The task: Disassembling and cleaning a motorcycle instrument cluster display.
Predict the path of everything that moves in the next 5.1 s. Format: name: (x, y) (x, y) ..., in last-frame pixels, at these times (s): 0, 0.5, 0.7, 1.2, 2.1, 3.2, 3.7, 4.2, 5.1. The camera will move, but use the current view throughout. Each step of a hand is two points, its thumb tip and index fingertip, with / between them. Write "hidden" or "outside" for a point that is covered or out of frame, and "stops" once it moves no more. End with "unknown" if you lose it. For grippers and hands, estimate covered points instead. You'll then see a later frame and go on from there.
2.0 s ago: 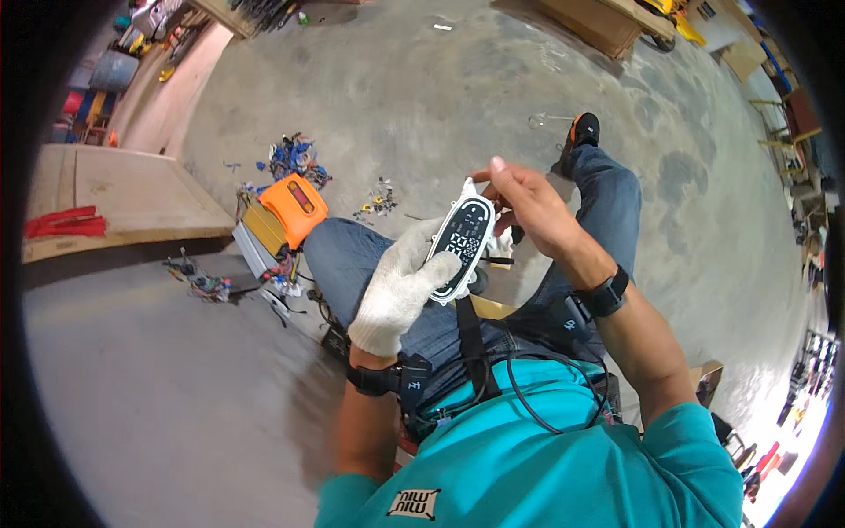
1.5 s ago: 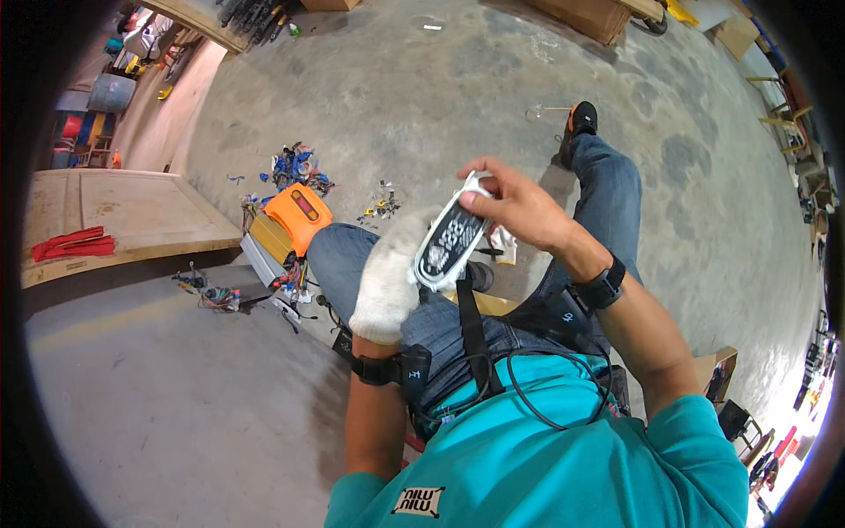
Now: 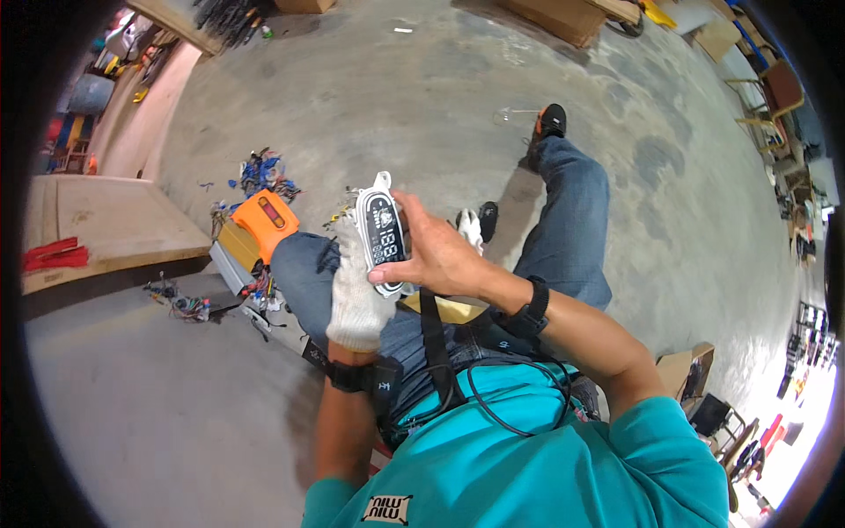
white-framed oval instrument display: (383, 238) (377, 250) (368, 237) (395, 226) (449, 188) (492, 242) (427, 215) (448, 206) (423, 189)
left hand: (344, 226)/(383, 211) (330, 228)/(390, 228) (327, 218)/(375, 206) (347, 208)/(393, 196) (422, 166)/(449, 175) (488, 231)/(510, 233) (380, 195)/(461, 197) (395, 195)/(458, 181) (424, 210)/(449, 190)
right hand: (373, 278)/(396, 194) (387, 232)/(389, 203) (377, 287)/(382, 213) (382, 257)/(406, 214) (432, 170)/(439, 180) (494, 165)/(481, 168) (520, 177)/(468, 194) (462, 231)/(458, 191) (422, 149)/(408, 169)

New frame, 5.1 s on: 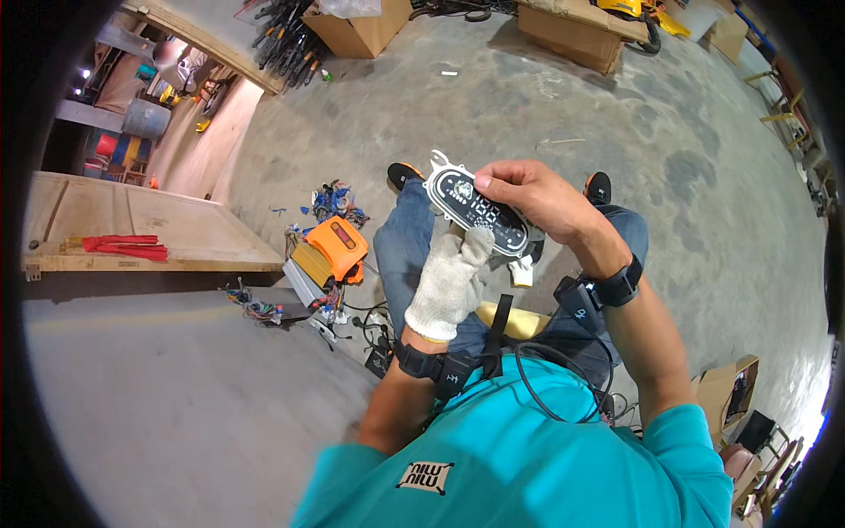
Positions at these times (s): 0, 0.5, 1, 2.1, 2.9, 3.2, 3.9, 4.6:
white-framed oval instrument display: (478, 209) (460, 200) (444, 197) (474, 184) (439, 203) (434, 220) (463, 214) (442, 209)
left hand: (479, 223)/(496, 211) (477, 212)/(490, 198) (455, 202)/(472, 186) (402, 210)/(402, 188) (393, 201)/(438, 183) (405, 202)/(439, 196) (442, 191)/(464, 188) (417, 190)/(438, 195)
right hand: (476, 181)/(467, 195) (484, 165)/(472, 171) (493, 192)/(481, 174) (511, 172)/(504, 165) (455, 231)/(459, 224) (447, 244)/(451, 241) (470, 235)/(469, 240) (543, 261)/(554, 263)

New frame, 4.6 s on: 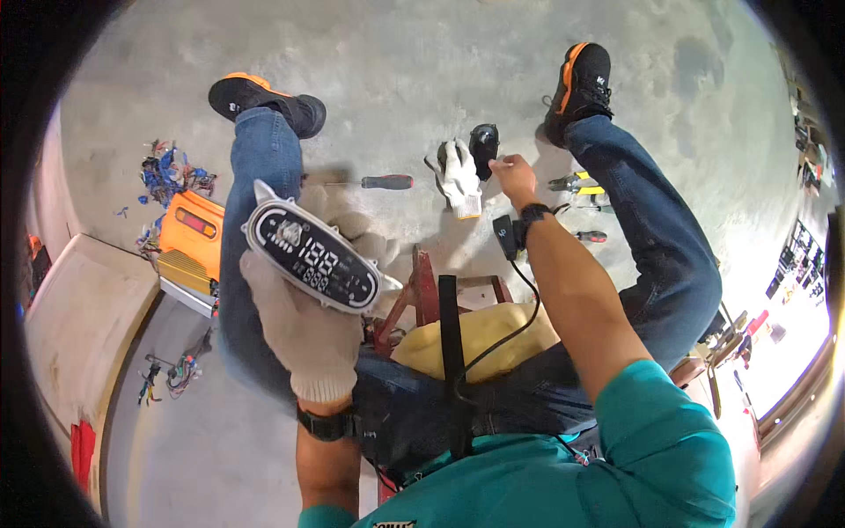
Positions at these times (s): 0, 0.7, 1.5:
white-framed oval instrument display: (314, 256) (345, 257) (337, 378)
black oval display cover: (483, 149) (509, 135) (382, 365)
left hand: (242, 257)/(292, 201) (289, 240)/(345, 210) (295, 400)/(355, 326)
right hand: (493, 163)/(507, 161) (519, 154)/(523, 148) (428, 439)/(414, 456)

